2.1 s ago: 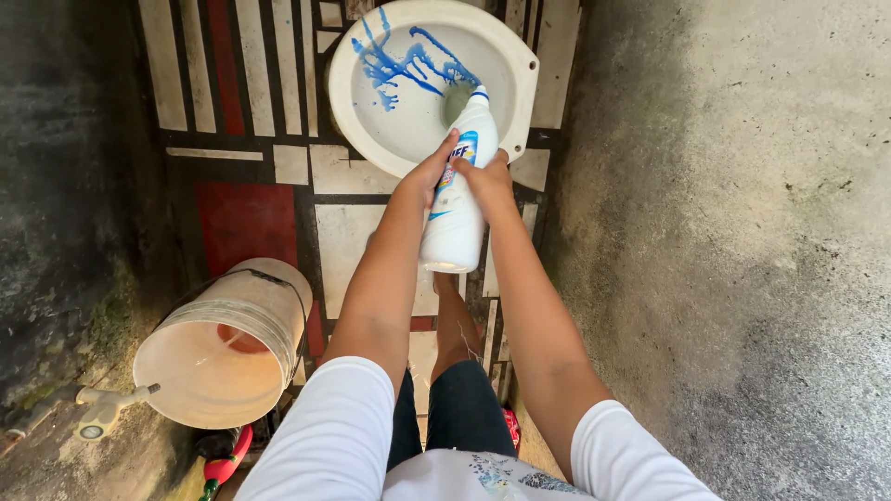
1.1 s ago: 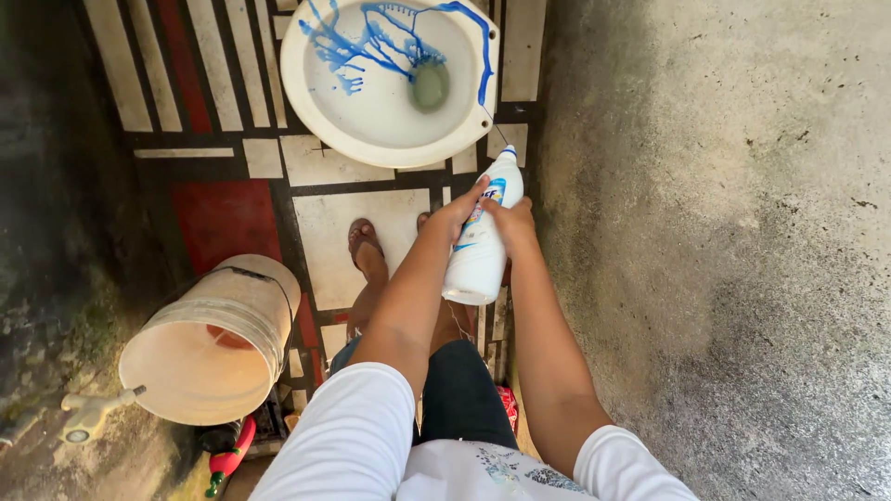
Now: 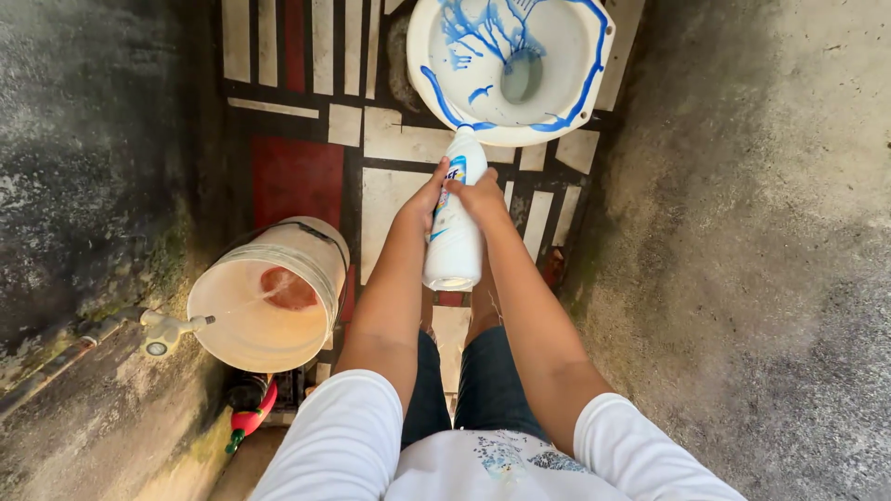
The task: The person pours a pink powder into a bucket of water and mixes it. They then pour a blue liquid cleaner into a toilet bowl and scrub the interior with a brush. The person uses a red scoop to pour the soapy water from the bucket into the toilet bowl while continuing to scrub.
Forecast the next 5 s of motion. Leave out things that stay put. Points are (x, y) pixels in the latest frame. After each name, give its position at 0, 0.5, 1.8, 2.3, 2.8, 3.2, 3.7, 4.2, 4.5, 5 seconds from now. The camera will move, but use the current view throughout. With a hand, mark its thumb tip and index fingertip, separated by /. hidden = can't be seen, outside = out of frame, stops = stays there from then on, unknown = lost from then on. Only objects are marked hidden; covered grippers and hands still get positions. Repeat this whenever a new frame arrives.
white toilet cleaner bottle: (457, 212) (462, 162) (564, 236) (597, 154) (575, 118) (551, 109) (500, 169) (450, 235) (440, 327) (395, 429)
left hand: (447, 158)/(471, 186) (456, 100)/(479, 134) (573, 184)/(579, 215) (604, 95)/(609, 129) (572, 53)/(587, 92) (537, 52)/(559, 81) (499, 147)/(488, 137) (459, 282)/(413, 185) (141, 387)/(222, 286) unknown
right hand: (448, 184)/(479, 180) (453, 128)/(489, 124) (572, 204)/(597, 209) (605, 120)/(630, 120) (575, 83)/(610, 74) (547, 88)/(577, 70) (488, 186)/(517, 148) (430, 292)/(480, 195) (403, 404)/(496, 273) outside/(447, 352)

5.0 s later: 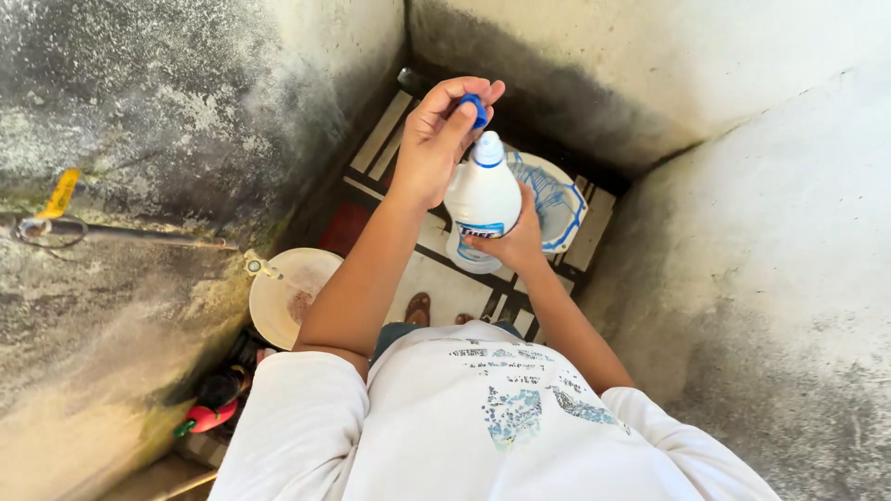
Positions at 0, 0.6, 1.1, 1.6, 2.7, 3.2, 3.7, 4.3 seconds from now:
white toilet cleaner bottle: (482, 203) (482, 238) (421, 302) (313, 458) outside outside (171, 493) (181, 445)
blue bottle cap: (472, 110) (473, 207) (369, 349) outside outside outside outside (164, 460)
left hand: (472, 106)/(484, 89) (488, 200)/(469, 174) (402, 321)/(351, 281) (271, 500)/(271, 479) outside outside (168, 481)/(158, 492) (183, 433)/(173, 444)
right hand: (465, 239)/(507, 182) (480, 277)/(492, 209) (426, 337)/(410, 265) (346, 479)/(283, 415) (247, 490)/(211, 474) (229, 487)/(196, 497) (229, 462)/(217, 442) (236, 433)/(231, 418)

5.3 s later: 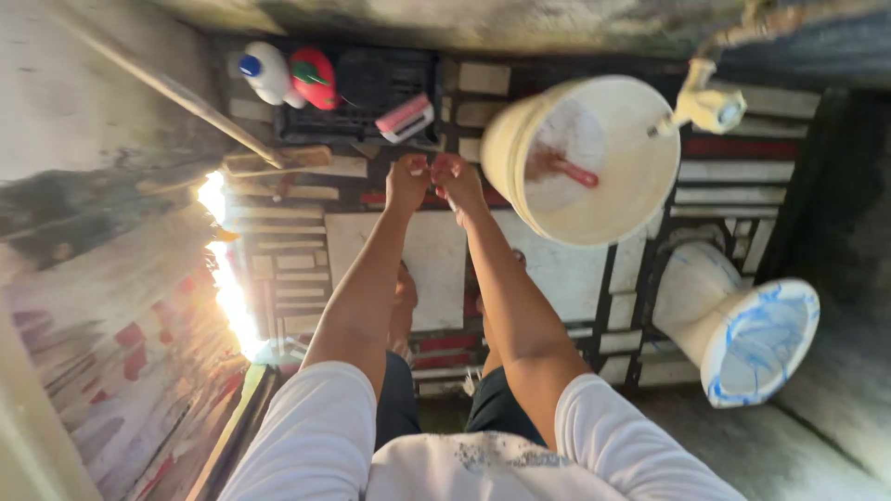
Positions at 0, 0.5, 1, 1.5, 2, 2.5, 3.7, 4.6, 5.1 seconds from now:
red plastic water scoop: (554, 164) (554, 164) (521, 156) (564, 135) (566, 124) (540, 134) (539, 140) (581, 128) (565, 131)
left hand: (428, 168)/(421, 157) (562, 187)/(564, 174) (571, 195)/(575, 188) (570, 197)/(572, 192) (570, 196)/(571, 192) (573, 194)/(573, 191) (565, 193)/(563, 188) (560, 193)/(555, 188) (563, 195)/(555, 192)
right hand: (435, 173)/(434, 160) (601, 158)/(601, 153) (546, 140)/(547, 139) (585, 171)/(585, 171) (599, 171)/(597, 165) (528, 158)/(532, 162) (537, 177)/(545, 171) (615, 187)/(624, 187) (565, 165)/(568, 160)

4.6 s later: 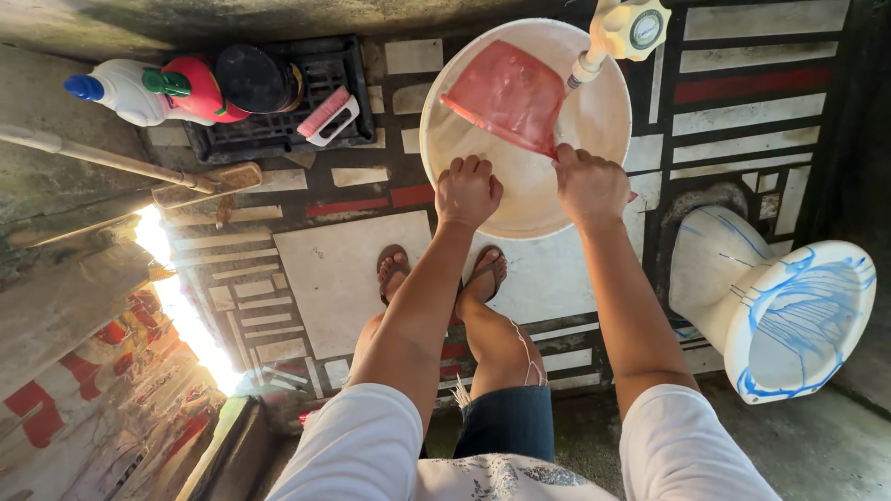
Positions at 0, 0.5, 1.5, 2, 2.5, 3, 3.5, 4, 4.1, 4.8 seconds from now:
red plastic water scoop: (508, 97) (515, 104) (514, 92) (498, 103) (482, 122) (498, 102) (496, 107) (535, 142) (551, 149) (635, 213)
pink and white scrub brush: (329, 117) (329, 117) (329, 117) (329, 117) (329, 117) (329, 117) (345, 126) (371, 179) (379, 188) (438, 195)
left hand: (491, 180)/(484, 175) (494, 182)/(485, 180) (493, 184)/(485, 185) (491, 182)/(485, 184) (473, 179)/(469, 162) (377, 141)/(361, 129) (375, 157)/(358, 140) (369, 170)/(360, 177) (376, 179)/(365, 185) (441, 182)/(416, 164)
right hand: (555, 163)/(566, 161) (517, 145)/(521, 138) (550, 159)/(565, 160) (513, 145)/(519, 144) (479, 141)/(480, 148) (518, 153)/(521, 157) (514, 173)/(517, 181) (540, 211)/(546, 224) (551, 217)/(556, 231) (609, 316)/(603, 331)

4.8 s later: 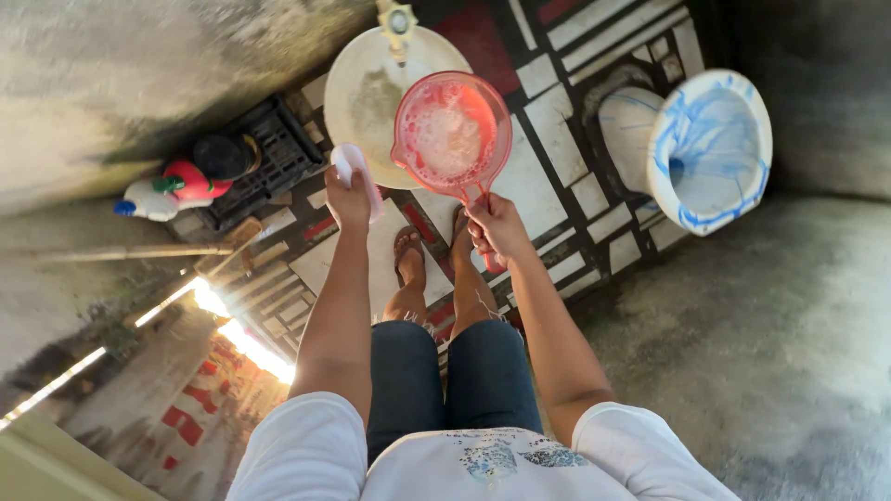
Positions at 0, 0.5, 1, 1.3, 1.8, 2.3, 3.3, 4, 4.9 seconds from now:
red plastic water scoop: (451, 134) (602, 194) (713, 222) (713, 201) (721, 155) (748, 151) (748, 176) (757, 110) (671, 66)
pink and white scrub brush: (356, 178) (554, 167) (776, 164) (782, 138) (762, 74) (746, 117) (745, 120) (841, 133) (806, 80)
left hand: (355, 169)/(335, 164) (517, 178)/(498, 154) (681, 180)/(668, 146) (685, 161)/(689, 129) (664, 108)/(682, 80) (656, 143)/(680, 116) (654, 153)/(673, 122) (722, 168)/(704, 158) (666, 105)/(665, 106)
right hand: (468, 202)/(472, 214) (587, 260)/(583, 267) (696, 276)/(689, 281) (701, 248)/(696, 254) (713, 203)/(708, 206) (737, 197)/(731, 200) (733, 219)/(726, 224) (743, 174)/(738, 167) (692, 157)/(672, 124)

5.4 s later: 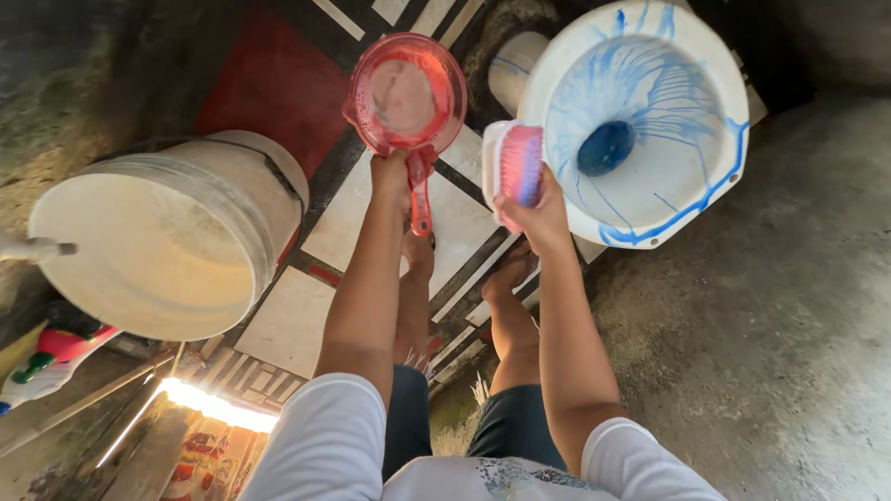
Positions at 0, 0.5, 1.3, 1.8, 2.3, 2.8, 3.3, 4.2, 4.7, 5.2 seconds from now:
red plastic water scoop: (405, 97) (417, 108) (438, 122) (483, 106) (523, 96) (586, 116) (607, 140) (579, 172) (544, 172) (519, 147)
pink and white scrub brush: (512, 170) (450, 129) (553, 103) (680, 4) (650, 2) (720, 58) (735, 139) (673, 218) (594, 200) (655, 229)
left hand: (407, 149)/(414, 148) (407, 148)/(407, 136) (422, 173)/(425, 166) (466, 163)/(456, 132) (502, 151)/(507, 140) (560, 171)/(561, 164) (582, 197)/(572, 175) (538, 216)/(546, 196) (508, 223)/(514, 202) (490, 205)/(497, 195)
right hand: (502, 196)/(518, 161) (439, 141)/(465, 103) (540, 132)/(586, 87) (621, 31)/outside (618, 34)/outside (702, 80)/(762, 48) (708, 164)/(768, 127) (648, 234)/(695, 215) (584, 220)/(622, 206) (617, 232)/(661, 219)

